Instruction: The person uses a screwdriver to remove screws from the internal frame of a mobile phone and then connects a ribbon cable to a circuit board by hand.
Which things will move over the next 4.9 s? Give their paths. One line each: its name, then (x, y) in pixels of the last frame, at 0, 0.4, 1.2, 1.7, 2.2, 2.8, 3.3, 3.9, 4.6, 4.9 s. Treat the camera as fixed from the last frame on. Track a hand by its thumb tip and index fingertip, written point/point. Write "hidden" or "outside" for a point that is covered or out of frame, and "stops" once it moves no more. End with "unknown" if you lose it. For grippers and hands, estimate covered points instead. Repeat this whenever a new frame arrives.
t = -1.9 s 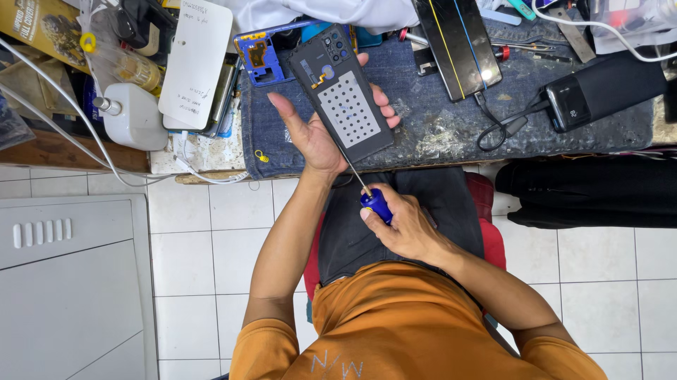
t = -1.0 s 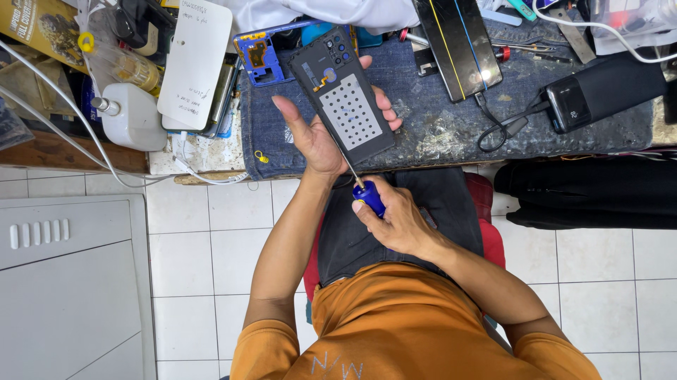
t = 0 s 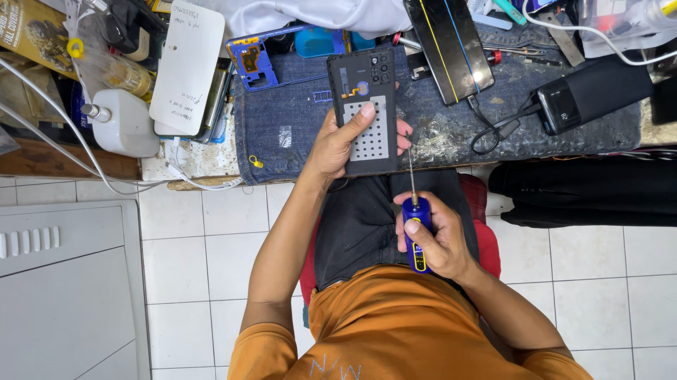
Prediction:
black phone with perforated grey panel: (363, 111) (371, 115) (345, 99) (339, 102) (385, 103) (411, 116) (413, 121) (417, 108) (408, 124) (417, 136)
blue-handled electric screwdriver: (416, 218) (443, 193) (424, 142) (415, 201) (440, 204) (434, 214) (433, 219) (435, 224) (447, 218) (456, 204)
left hand: (368, 105)/(392, 89) (378, 112)/(400, 98) (322, 86)/(345, 40) (300, 80)/(366, 58) (409, 95)/(407, 60) (425, 123)/(430, 92) (431, 127)/(439, 91) (435, 119)/(440, 65) (412, 129)/(424, 96) (423, 144)/(448, 118)
right hand: (408, 221)/(397, 201) (414, 193)/(426, 179) (399, 145)/(410, 128) (404, 203)/(409, 188) (424, 214)/(436, 190) (422, 223)/(432, 199) (419, 226)/(428, 205) (423, 234)/(425, 209) (437, 227)/(441, 209) (444, 217)/(452, 193)

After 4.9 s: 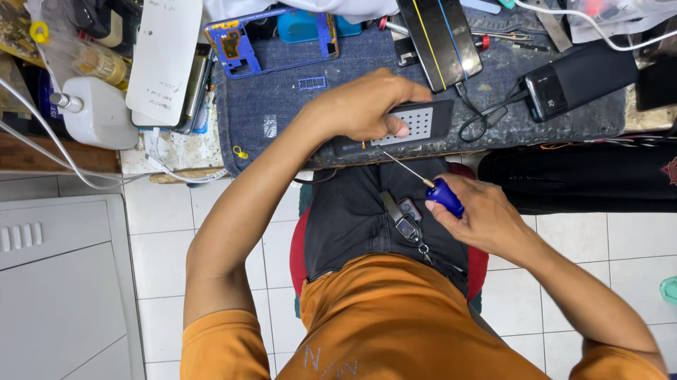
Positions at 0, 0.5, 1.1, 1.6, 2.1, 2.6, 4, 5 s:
black phone with perforated grey panel: (400, 127) (401, 129) (403, 134) (403, 135) (403, 134) (382, 114) (368, 86) (368, 86)
blue-handled electric screwdriver: (441, 194) (434, 187) (440, 181) (437, 180) (432, 180) (428, 210) (365, 255) (375, 258)
flat metal cutter blade: (553, 28) (553, 28) (553, 28) (553, 28) (553, 28) (553, 28) hidden (388, 196)
left hand: (407, 135)/(431, 108) (404, 137)/(431, 118) (406, 140)/(437, 120) (406, 141)/(437, 123) (406, 141)/(436, 120) (387, 114)/(405, 59) (360, 208)/(376, 221) (383, 219)/(395, 227)
right hand: (429, 207)/(437, 183) (427, 202)/(431, 170) (433, 197)/(438, 163) (430, 194)/(435, 163) (424, 194)/(429, 164) (415, 224)/(415, 197) (562, 30)/(566, 33) (405, 205)/(404, 192)

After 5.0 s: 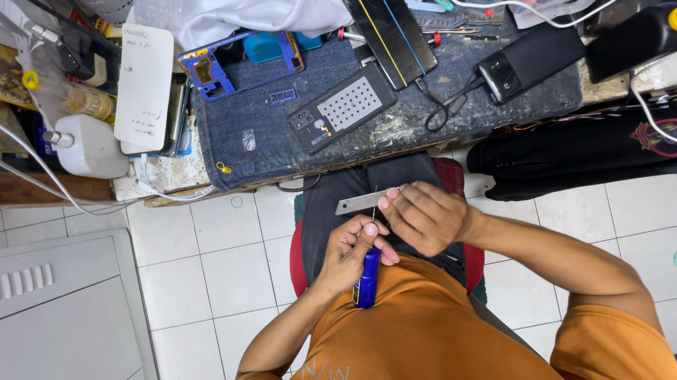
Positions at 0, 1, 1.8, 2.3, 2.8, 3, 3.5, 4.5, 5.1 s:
blue-handled electric screwdriver: (369, 266) (368, 267) (371, 242) (373, 238) (377, 242) (370, 241) (374, 239) (375, 247) (374, 257)
flat metal cutter blade: (365, 202) (374, 217) (366, 187) (363, 207) (362, 220) (363, 214) (503, 34) stops
left hand: (372, 226)/(386, 233) (375, 231)/(392, 234) (395, 232)/(399, 228) (398, 235)/(397, 230) (399, 241)/(401, 231) (395, 237)/(399, 226) (393, 232)/(398, 219) (389, 240)/(386, 230) (384, 246)/(394, 241)
right hand: (388, 210)/(386, 197) (403, 223)/(400, 208) (408, 174)/(411, 178) (414, 184)/(410, 180) (423, 209)/(411, 195) (412, 219)/(401, 208) (472, 72)/(471, 73) (384, 203)/(386, 207) (382, 210)/(382, 216)

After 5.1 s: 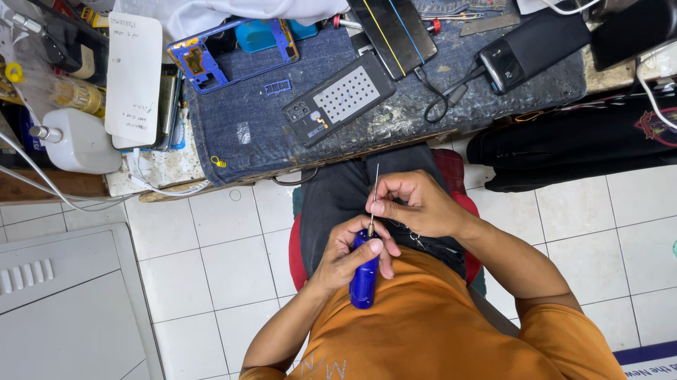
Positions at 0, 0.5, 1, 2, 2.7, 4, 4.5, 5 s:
blue-handled electric screwdriver: (366, 253) (369, 253) (366, 266) (364, 253) (364, 270) (351, 247) (368, 228) (366, 225)
flat metal cutter blade: (489, 24) (489, 24) (489, 24) (489, 24) (489, 24) hidden (387, 150) (400, 149)
left hand: (376, 242)/(386, 237) (376, 240)/(378, 222) (363, 251)/(380, 240) (382, 240)/(380, 227) (365, 239)/(385, 240) (343, 225)/(365, 211) (358, 204)/(383, 195) (375, 211)/(389, 193)
right hand: (374, 206)/(375, 212) (374, 191)/(375, 198) (378, 218)/(382, 218) (387, 211)/(393, 214) (383, 196)/(389, 204) (493, 31)/(502, 34) (397, 154)/(397, 147) (406, 154)/(407, 148)

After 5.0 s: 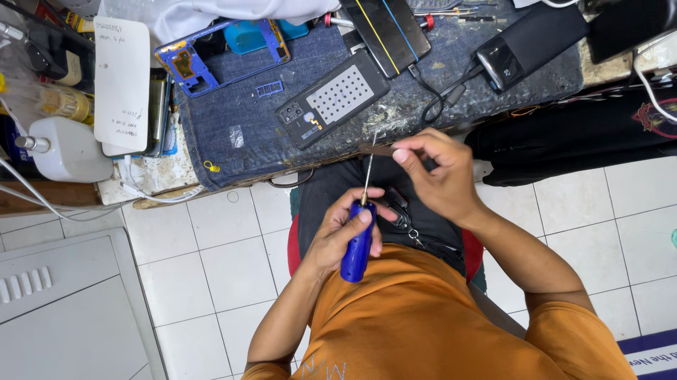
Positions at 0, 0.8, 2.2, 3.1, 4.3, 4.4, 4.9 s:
blue-handled electric screwdriver: (360, 226) (366, 241) (362, 246) (360, 241) (358, 238) stops
flat metal cutter blade: (387, 152) (373, 198) (402, 156) (370, 198) (384, 170) (376, 181) (374, 192)
left hand: (368, 211)/(382, 192) (386, 243)/(382, 216) (376, 242)/(379, 226) (377, 239)/(377, 220) (378, 241)/(369, 221) stops
right hand: (397, 152)/(398, 146) (392, 189)/(396, 189) (411, 165)/(416, 165) (387, 199)/(392, 195) (398, 170)/(404, 166) (390, 192)/(394, 189) (393, 186)/(396, 183)

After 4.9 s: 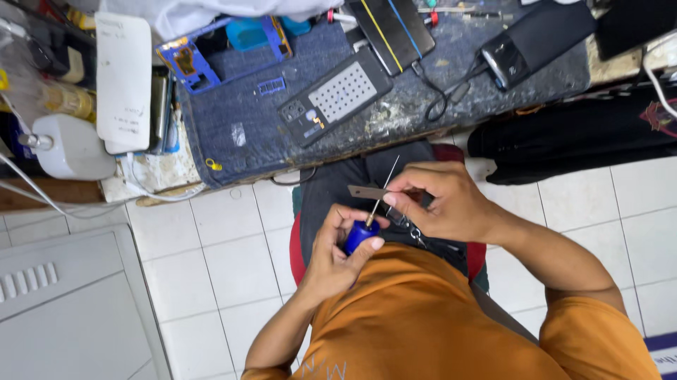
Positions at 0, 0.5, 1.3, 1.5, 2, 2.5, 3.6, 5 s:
flat metal cutter blade: (374, 193) (376, 191) (366, 205) (367, 203) (366, 210) (372, 189) (386, 170) hidden
right hand: (394, 186)/(397, 184) (392, 190)/(396, 187) (386, 208)/(390, 203) (384, 210)/(388, 204) (384, 206)/(389, 201) (390, 189)/(393, 186) (394, 185)/(399, 180) (475, 86)/(473, 89)

